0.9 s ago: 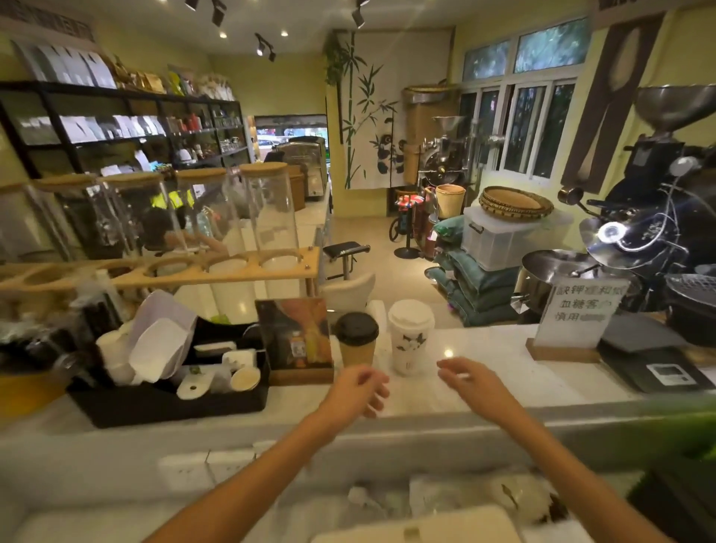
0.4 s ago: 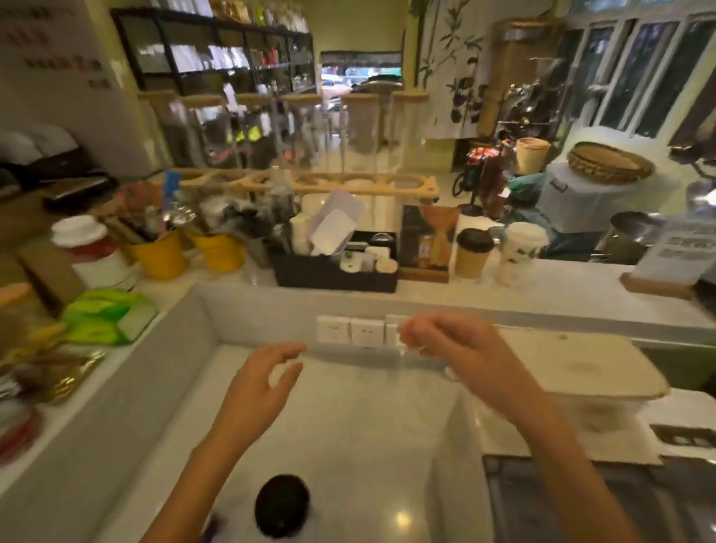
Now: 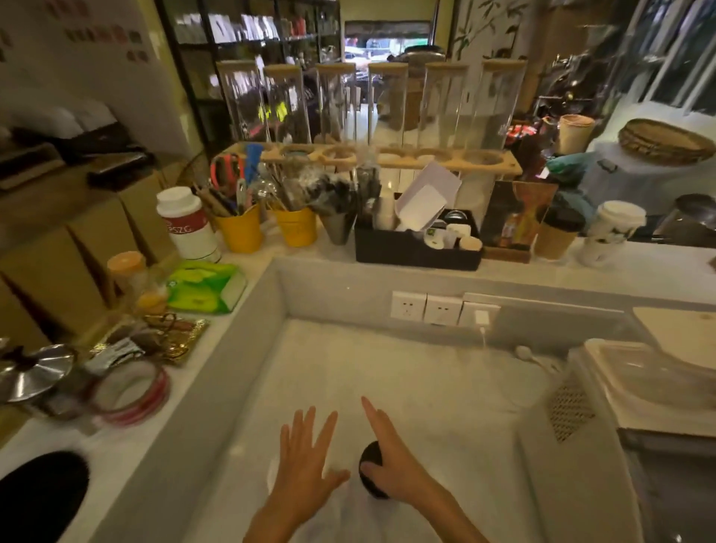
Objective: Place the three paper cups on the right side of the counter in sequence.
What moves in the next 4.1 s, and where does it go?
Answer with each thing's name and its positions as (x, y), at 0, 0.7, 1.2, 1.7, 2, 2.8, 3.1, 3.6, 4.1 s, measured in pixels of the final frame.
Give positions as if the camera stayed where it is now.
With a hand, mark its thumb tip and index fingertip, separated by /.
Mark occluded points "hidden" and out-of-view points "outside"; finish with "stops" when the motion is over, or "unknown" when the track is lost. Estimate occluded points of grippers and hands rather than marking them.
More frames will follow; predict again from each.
blue paper cup with black lid: (373, 469) (376, 468) (381, 467) (407, 437) (505, 313) (710, 257) (663, 247) (663, 240) (663, 240)
left hand: (349, 463)/(319, 406) (335, 472)/(344, 437) (342, 478)/(351, 441) (415, 458)/(387, 406) (524, 331)/(492, 294) outside/(713, 258) (655, 269)/(650, 248) (647, 276)/(631, 270) (579, 271)/(588, 264)
right hand: (360, 461)/(360, 398) (366, 477)/(371, 436) (369, 490)/(376, 439) (393, 438)/(403, 407) (550, 309)/(545, 257) (710, 276)/outside (663, 260)/(680, 231) (664, 265)/(699, 227) (714, 230)/(692, 234)

